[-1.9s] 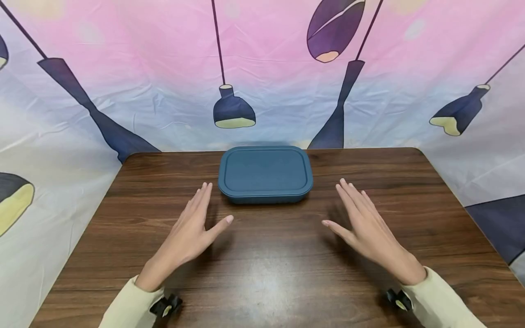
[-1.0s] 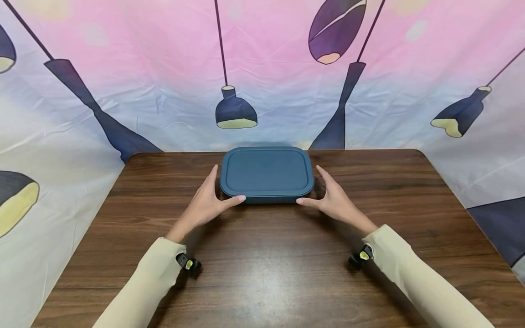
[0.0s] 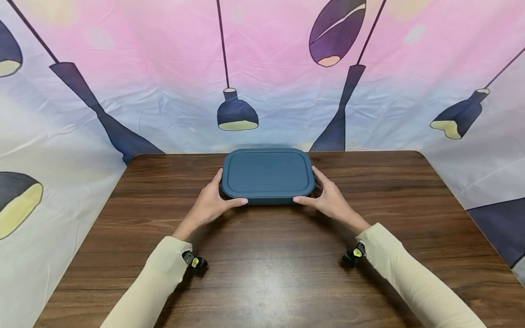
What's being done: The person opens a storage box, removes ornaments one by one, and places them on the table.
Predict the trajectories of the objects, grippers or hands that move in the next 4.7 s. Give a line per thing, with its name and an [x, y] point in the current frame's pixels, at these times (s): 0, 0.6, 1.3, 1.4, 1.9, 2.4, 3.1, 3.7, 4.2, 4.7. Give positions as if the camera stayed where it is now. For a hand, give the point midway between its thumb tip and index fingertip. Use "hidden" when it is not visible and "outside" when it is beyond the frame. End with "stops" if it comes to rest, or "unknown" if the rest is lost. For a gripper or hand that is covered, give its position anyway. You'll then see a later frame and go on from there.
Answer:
teal plastic box lid: [268, 173] [268, 171] [269, 179] [269, 182] [274, 199] [275, 221] [273, 243] stops
right hand: [299, 182] [298, 180] [303, 190] [305, 193] [313, 212] [318, 235] [315, 256] [310, 254] stops

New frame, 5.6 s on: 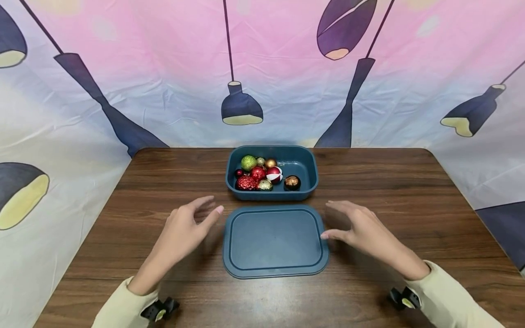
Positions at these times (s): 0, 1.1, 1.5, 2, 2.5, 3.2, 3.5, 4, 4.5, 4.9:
shiny copper ball ornament: [292, 183] [292, 183] [292, 183] [292, 183] [290, 182] [289, 181] [291, 178] [299, 169] [312, 162] [325, 163]
left hand: [212, 202] [222, 174] stops
right hand: [318, 219] [296, 174] [291, 172] [284, 176] [281, 181] [278, 182] [282, 177] [292, 169] [306, 162] [319, 163]

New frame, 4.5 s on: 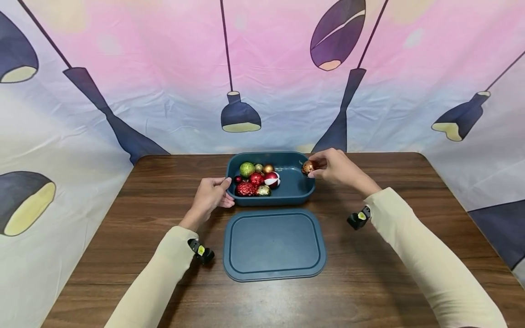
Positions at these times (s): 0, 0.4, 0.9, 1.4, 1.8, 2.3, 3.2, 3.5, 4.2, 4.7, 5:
shiny copper ball ornament: [308, 168] [321, 168] [331, 177] [330, 182] stops
right hand: [303, 167] [316, 168] [324, 177] [325, 181] [325, 180] [325, 170] [282, 164] [272, 173] [264, 179] [267, 177] [272, 172]

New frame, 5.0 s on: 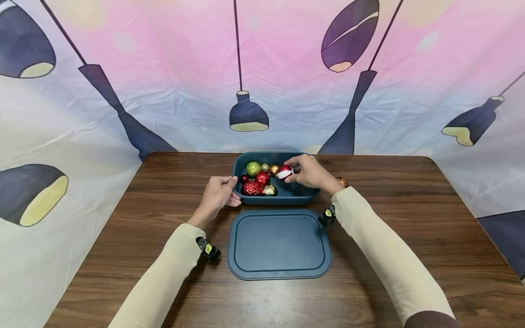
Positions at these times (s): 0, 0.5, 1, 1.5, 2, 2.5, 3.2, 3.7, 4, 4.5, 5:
red and white ball ornament: [285, 172] [298, 164] [319, 160] [339, 166] [356, 174] [359, 183] [358, 184] [354, 188] stops
right hand: [278, 172] [292, 164] [312, 162] [335, 165] [351, 174] [354, 183] [356, 181] [346, 164] [329, 159] [296, 166] [275, 182]

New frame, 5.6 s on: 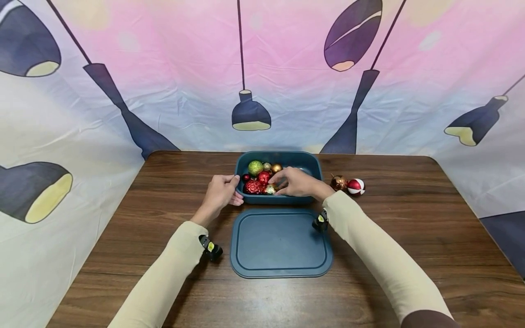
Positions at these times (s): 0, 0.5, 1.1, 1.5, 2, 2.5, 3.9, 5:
shiny pale gold ball ornament: [271, 189] [272, 188] [284, 180] [301, 169] [325, 164] [354, 166] [376, 190] [373, 186]
right hand: [265, 191] [264, 190] [278, 178] [295, 169] [321, 163] [350, 166] [372, 188] [345, 157]

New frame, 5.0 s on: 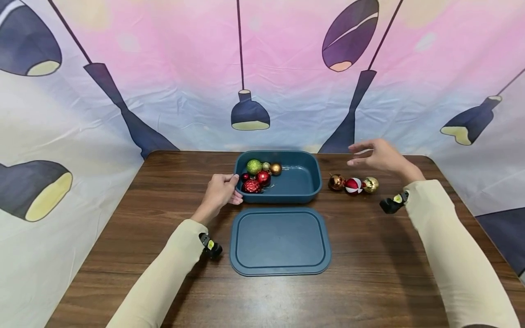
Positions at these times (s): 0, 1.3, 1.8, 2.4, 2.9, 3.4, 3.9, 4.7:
small matte gold ball ornament: [276, 169] [276, 169] [276, 168] [277, 169] [285, 164] [297, 156] [317, 152] [366, 160]
right hand: [343, 156] [276, 167] [270, 169] [268, 168] [277, 164] [290, 157] [311, 152] [359, 160]

